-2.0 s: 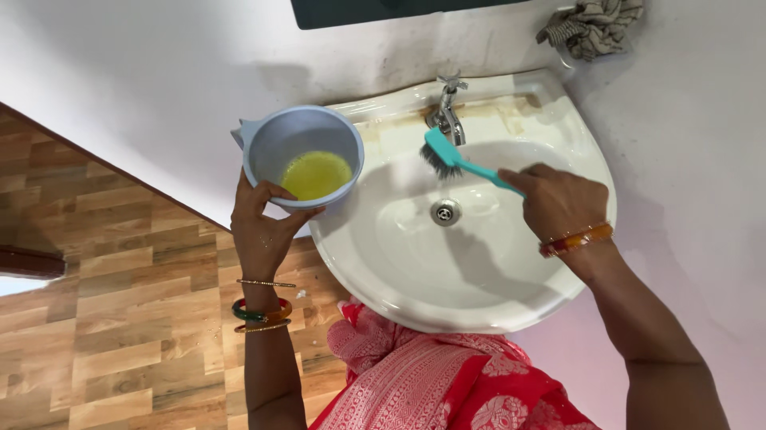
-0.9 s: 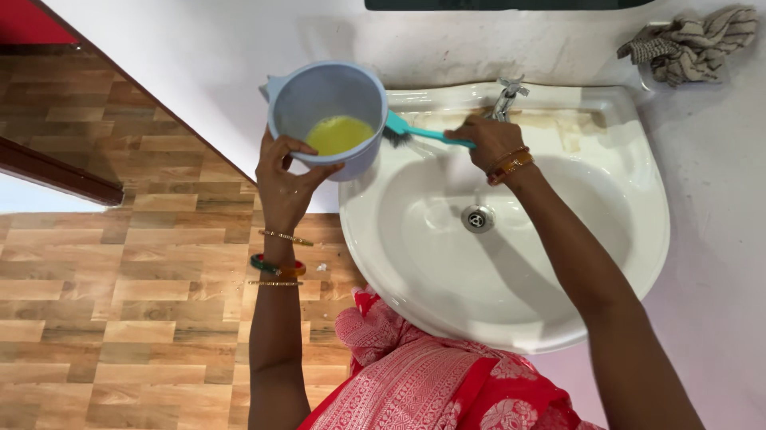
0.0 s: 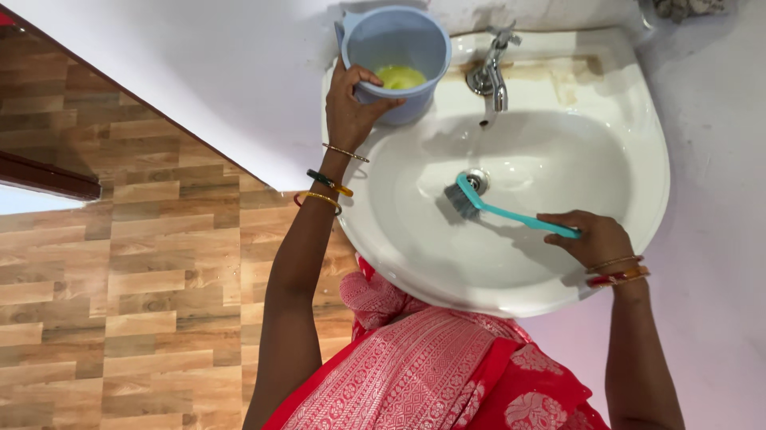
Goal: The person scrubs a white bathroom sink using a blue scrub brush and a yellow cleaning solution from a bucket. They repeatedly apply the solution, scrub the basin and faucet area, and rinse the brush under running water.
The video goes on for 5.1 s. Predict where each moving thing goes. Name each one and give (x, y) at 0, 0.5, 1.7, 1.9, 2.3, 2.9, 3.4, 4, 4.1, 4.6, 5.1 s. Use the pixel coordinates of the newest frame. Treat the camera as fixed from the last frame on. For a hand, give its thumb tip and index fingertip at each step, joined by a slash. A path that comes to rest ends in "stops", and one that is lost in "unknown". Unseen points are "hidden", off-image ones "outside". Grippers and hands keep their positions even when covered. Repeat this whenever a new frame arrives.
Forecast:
light blue plastic mug: (394, 62) (388, 88) stops
turquoise scrub brush: (499, 213) (562, 191) (423, 220) (486, 267) (421, 225) (390, 194) (388, 165) (427, 193) (428, 231) (456, 237) (442, 203)
left hand: (400, 103)/(375, 86) (384, 121)/(326, 79) (348, 170)/(325, 151) (347, 171)/(324, 152) (348, 173)/(326, 153) (286, 182)/(326, 157) (277, 190)/(320, 161) (316, 164)/(329, 147) (323, 163)/(328, 146) (340, 166)/(332, 152) (336, 167)/(323, 152)
right hand: (546, 240)/(539, 216) (588, 224)/(570, 206) (463, 263)/(455, 236) (531, 284)/(522, 268) (464, 259)/(457, 241) (455, 221)/(441, 214) (443, 189)/(421, 188) (467, 228)/(450, 200) (479, 244)/(458, 222) (430, 207)/(444, 185) (413, 201)/(407, 179)

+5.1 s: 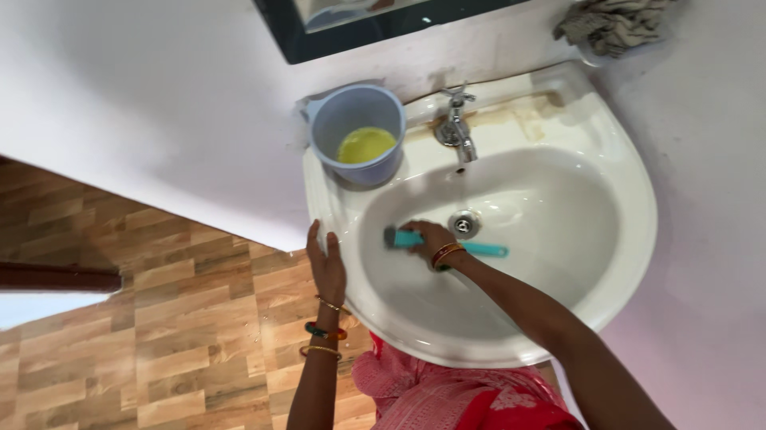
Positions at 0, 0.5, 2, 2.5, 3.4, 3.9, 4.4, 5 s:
turquoise scrub brush: (440, 244) (513, 186) (447, 226) (481, 231) (483, 257) (590, 241) (587, 227) (538, 236)
left hand: (329, 234)/(316, 221) (333, 238)/(315, 224) (334, 240)/(310, 226) (334, 237)/(311, 223) (338, 236)/(314, 221) (334, 236)/(310, 221) (333, 239)/(306, 224) (343, 238)/(341, 227)
right hand: (411, 247)/(402, 227) (468, 186)/(458, 182) (413, 238)/(404, 219) (433, 249)/(431, 223) (433, 248)/(432, 233) (515, 263)/(517, 233) (529, 248)/(521, 213) (472, 256)/(466, 227)

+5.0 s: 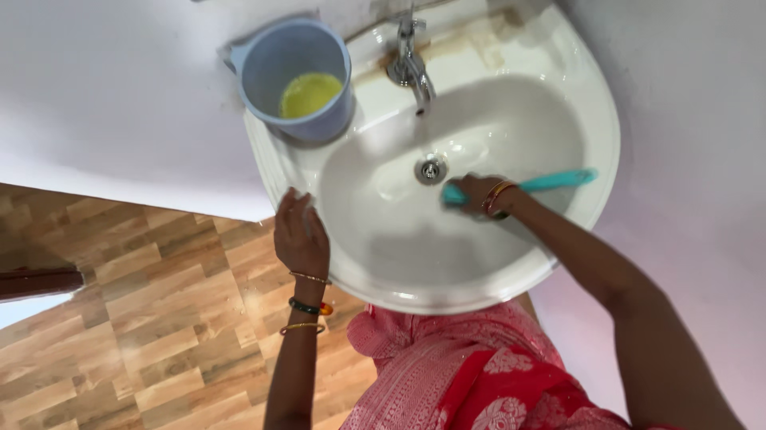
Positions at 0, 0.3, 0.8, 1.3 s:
turquoise scrub brush: (519, 186) (413, 191) (464, 168) (459, 166)
chrome tap handle: (407, 21) (407, 21) (427, 31) (421, 28)
left hand: (311, 207)/(308, 195) (398, 165)/(392, 144) (423, 35)/(412, 45) (423, 22)/(413, 58)
right hand: (452, 213)/(446, 182) (437, 205)/(425, 171) (448, 197)/(438, 172) (436, 113)/(428, 117)

